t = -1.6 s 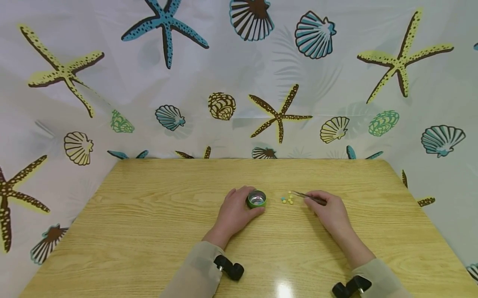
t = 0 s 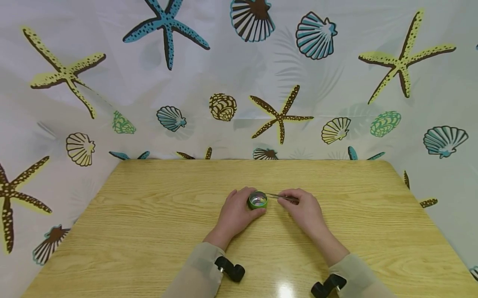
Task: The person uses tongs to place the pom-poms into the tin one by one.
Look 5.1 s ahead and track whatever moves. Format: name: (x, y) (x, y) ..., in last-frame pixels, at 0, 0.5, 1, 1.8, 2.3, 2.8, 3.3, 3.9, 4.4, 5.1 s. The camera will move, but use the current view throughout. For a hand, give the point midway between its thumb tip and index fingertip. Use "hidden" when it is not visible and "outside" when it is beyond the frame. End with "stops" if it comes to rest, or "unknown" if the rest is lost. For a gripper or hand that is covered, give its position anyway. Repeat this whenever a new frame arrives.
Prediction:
metal tweezers: (282, 196) (288, 194) (306, 193) (312, 197) (312, 198) (312, 199) (312, 198) (310, 193) (296, 193) (282, 197)
yellow pom-pom: (292, 198) (292, 198) (292, 198) (292, 198) (292, 198) (292, 198) (292, 196) (289, 189) (275, 189) (262, 197)
right hand: (262, 192) (266, 190) (283, 188) (289, 193) (289, 194) (289, 194) (290, 193) (287, 189) (276, 188) (264, 193)

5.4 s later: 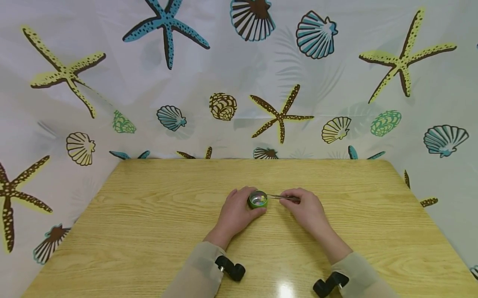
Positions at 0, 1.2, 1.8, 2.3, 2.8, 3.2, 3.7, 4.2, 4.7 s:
metal tweezers: (282, 197) (306, 194) (305, 198) (304, 197) (305, 197) (305, 194) (302, 190) (293, 193) (284, 199)
blue pom-pom: (285, 199) (285, 199) (285, 199) (285, 197) (285, 197) (286, 192) (283, 187) (273, 190) (264, 198)
right hand: (264, 193) (283, 189) (283, 193) (283, 194) (283, 193) (284, 189) (281, 186) (271, 189) (264, 194)

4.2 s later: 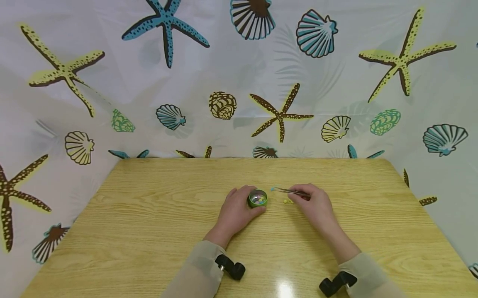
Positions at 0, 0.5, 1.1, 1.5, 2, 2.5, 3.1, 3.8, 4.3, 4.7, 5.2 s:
metal tweezers: (293, 192) (283, 198) (282, 199) (282, 198) (294, 193) (311, 196) (311, 199) (311, 200) (312, 198) (312, 199) (315, 201)
blue pom-pom: (273, 190) (264, 197) (263, 198) (262, 198) (262, 198) (262, 198) hidden hidden hidden hidden hidden
right hand: (271, 188) (264, 193) (263, 194) (264, 194) (272, 190) (286, 190) (288, 195) stops

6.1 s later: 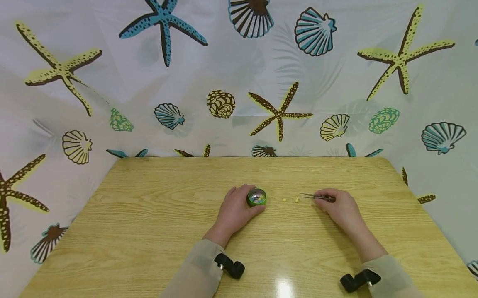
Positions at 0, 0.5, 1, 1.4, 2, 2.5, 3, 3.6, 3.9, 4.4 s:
metal tweezers: (318, 196) (317, 199) (316, 199) (315, 199) (313, 200) (311, 200) (310, 200) stops
yellow pom-pom: (297, 199) (297, 199) (294, 200) (293, 199) (291, 201) (289, 201) stops

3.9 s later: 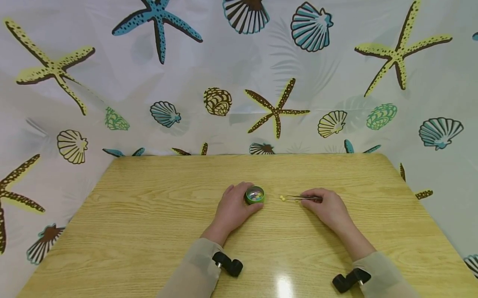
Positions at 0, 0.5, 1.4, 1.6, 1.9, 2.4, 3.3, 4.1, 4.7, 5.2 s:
metal tweezers: (305, 198) (304, 197) (303, 197) (303, 197) (303, 196) (304, 191) (281, 187) (283, 188) (297, 190) (301, 195)
yellow pom-pom: (284, 199) (283, 199) (283, 197) (283, 197) (283, 195) (283, 189) (260, 187) (257, 195) hidden hidden
right hand: (283, 193) (283, 193) (281, 192) (281, 193) (282, 192) (283, 187) (261, 184) (264, 185) (275, 187) (278, 190)

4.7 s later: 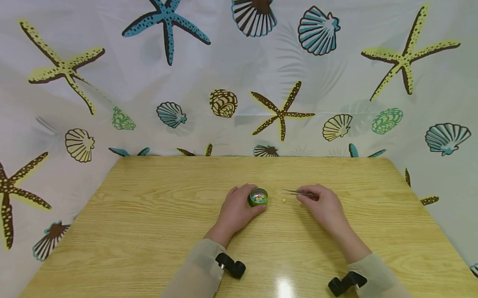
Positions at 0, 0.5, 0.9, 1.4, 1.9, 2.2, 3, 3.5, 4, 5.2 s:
metal tweezers: (301, 193) (305, 197) (304, 198) (304, 200) (304, 199) (304, 200) (306, 193) (299, 190) (287, 188) (281, 191)
yellow pom-pom: (284, 200) (284, 200) (284, 200) (284, 200) (285, 200) (285, 201) (285, 192) (279, 189) (266, 188) (261, 197)
right hand: (279, 189) (282, 193) (282, 194) (283, 195) (282, 195) (282, 196) (284, 189) (278, 186) (267, 185) (262, 187)

